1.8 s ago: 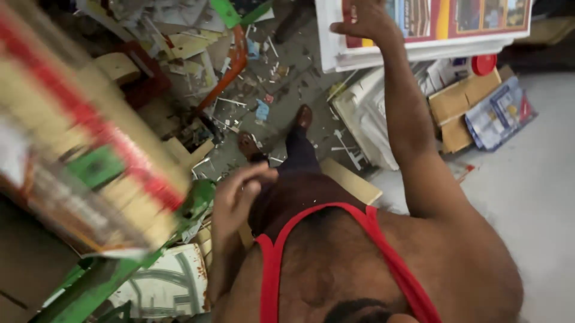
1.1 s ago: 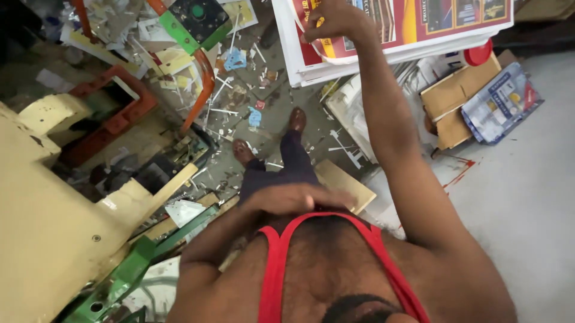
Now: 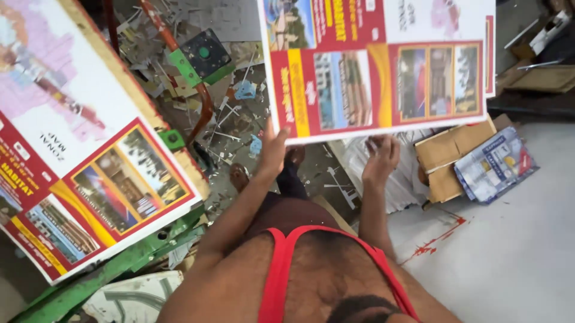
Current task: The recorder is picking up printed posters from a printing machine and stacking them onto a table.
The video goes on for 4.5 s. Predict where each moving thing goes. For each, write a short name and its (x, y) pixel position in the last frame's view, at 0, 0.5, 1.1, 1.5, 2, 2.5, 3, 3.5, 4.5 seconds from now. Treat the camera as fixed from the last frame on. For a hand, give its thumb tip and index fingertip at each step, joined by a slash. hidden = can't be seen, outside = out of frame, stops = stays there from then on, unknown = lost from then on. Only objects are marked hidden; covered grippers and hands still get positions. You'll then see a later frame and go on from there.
red and yellow printed poster: (377, 49) (377, 26) (270, 28) (103, 103) (63, 122) (64, 121) (90, 108) (53, 133) (53, 133)
left hand: (288, 127)/(281, 109) (261, 130)/(258, 117) (140, 163)/(122, 136) (52, 232)/(40, 225) (67, 224)/(43, 227) (66, 224)/(48, 233) (68, 226)/(50, 236) (100, 223)/(76, 232) (229, 142)/(235, 136)
right hand: (388, 139)/(385, 138) (438, 131)/(433, 121) (370, 143)/(367, 135) (258, 128)/(249, 117) (193, 146)/(190, 130) (192, 149)/(182, 113) (224, 63)/(220, 30) (213, 62)/(212, 38) (304, 78)/(316, 60)

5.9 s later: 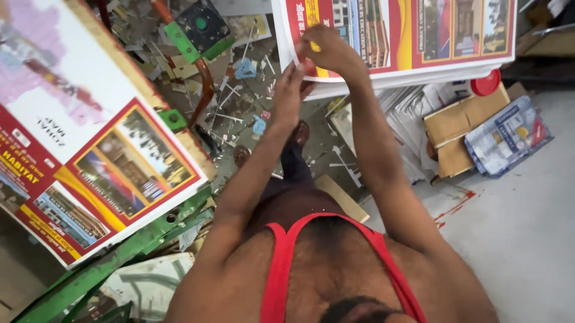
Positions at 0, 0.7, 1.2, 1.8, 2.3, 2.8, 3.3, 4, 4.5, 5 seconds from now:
red and yellow printed poster: (404, 31) (365, 6) (286, 32) (66, 126) (88, 102) (28, 120) stops
red and yellow printed poster: hidden (298, 27) (298, 27) (298, 27) (298, 27) (298, 27) (298, 27) (366, 83) (362, 84) (318, 53)
left hand: (302, 68)/(304, 58) (264, 103)/(259, 87) (121, 139)/(104, 115) (57, 237)/(43, 232) (38, 222)/(29, 229) (68, 219)/(72, 210) (264, 179)/(271, 170) (270, 117)/(276, 112) (290, 80)/(297, 77) (250, 100)/(250, 82)
right hand: (306, 52)/(310, 45) (407, 126)/(397, 115) (398, 124)/(399, 111) (150, 107)/(145, 70) (168, 67)/(170, 56) (201, 56)/(195, 28) (225, 60)/(221, 33) (286, 84)/(293, 76) (291, 69)/(295, 59) (366, 141)/(364, 133)

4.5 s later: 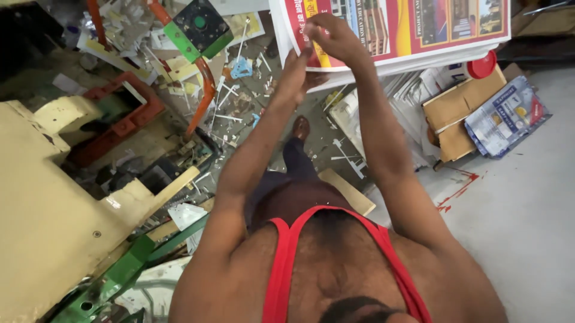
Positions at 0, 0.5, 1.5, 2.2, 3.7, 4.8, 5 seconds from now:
red and yellow printed poster: (400, 25) outside outside (262, 9) (70, 100) outside outside
left hand: (309, 46)/(315, 43) (269, 69)/(266, 51) (253, 81)/(255, 74) (164, 105)/(170, 98) (64, 226)/(39, 238) (242, 146)/(247, 140) (249, 126)/(254, 122)
right hand: (309, 33)/(313, 25) (388, 109)/(385, 102) (417, 81)/(410, 74) (416, 114)/(408, 108) (193, 30)/(187, 14) (285, 52)/(298, 32) (285, 58)/(298, 47)

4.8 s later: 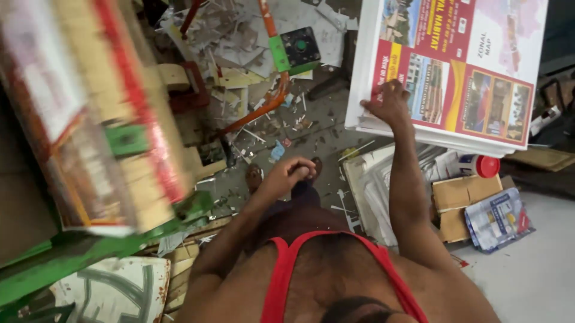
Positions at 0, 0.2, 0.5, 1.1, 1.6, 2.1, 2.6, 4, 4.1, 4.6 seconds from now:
red and yellow printed poster: (463, 58) (463, 58) (463, 58) (441, 39) (433, 63) (432, 96) (431, 94) (429, 73) (399, 69) (233, 89)
left hand: (306, 171)/(312, 167) (309, 155)/(314, 152) (322, 137)/(328, 136) (329, 117)/(335, 115) (331, 108)/(336, 106) (323, 111)/(326, 103) (334, 104)/(341, 109) (321, 97)/(319, 77) (292, 100)/(293, 76) (117, 178)/(102, 151)
right hand: (363, 104)/(378, 92) (358, 108)/(371, 103) (350, 106)/(360, 101) (341, 102)/(344, 96) (337, 99)/(330, 86) (338, 98)/(336, 93) (337, 99)/(334, 96) (442, 129)/(458, 121) (442, 150)/(461, 147) (368, 130)/(372, 128)

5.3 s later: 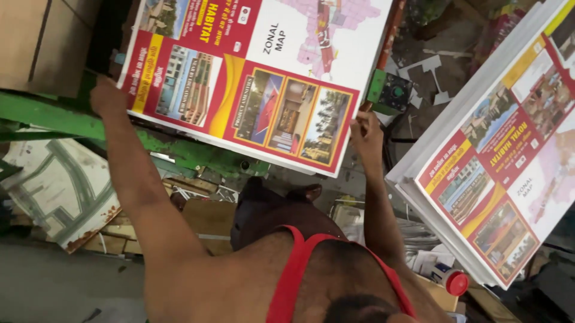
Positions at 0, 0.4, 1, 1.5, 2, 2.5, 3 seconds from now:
red and yellow printed poster: (256, 49) (250, 53) (300, 88) stops
left hand: (126, 88)/(107, 83) (147, 106)/(128, 86) (373, 229)/(381, 230) (349, 191)/(354, 189) (373, 197)/(377, 195) (395, 212)/(398, 210) (393, 211)/(396, 211)
right hand: (355, 121)/(358, 114) (376, 110)/(392, 98) (391, 141)/(403, 124) (421, 196)/(436, 175) (426, 201)/(430, 179) (432, 196)/(428, 180) (422, 198)/(430, 181)

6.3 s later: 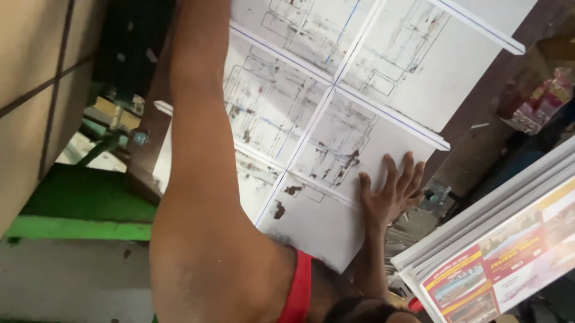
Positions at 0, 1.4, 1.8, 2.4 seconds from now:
right hand: (360, 171)/(387, 159) (353, 159)/(372, 149) (399, 234)/(418, 231) (360, 246)/(388, 235)

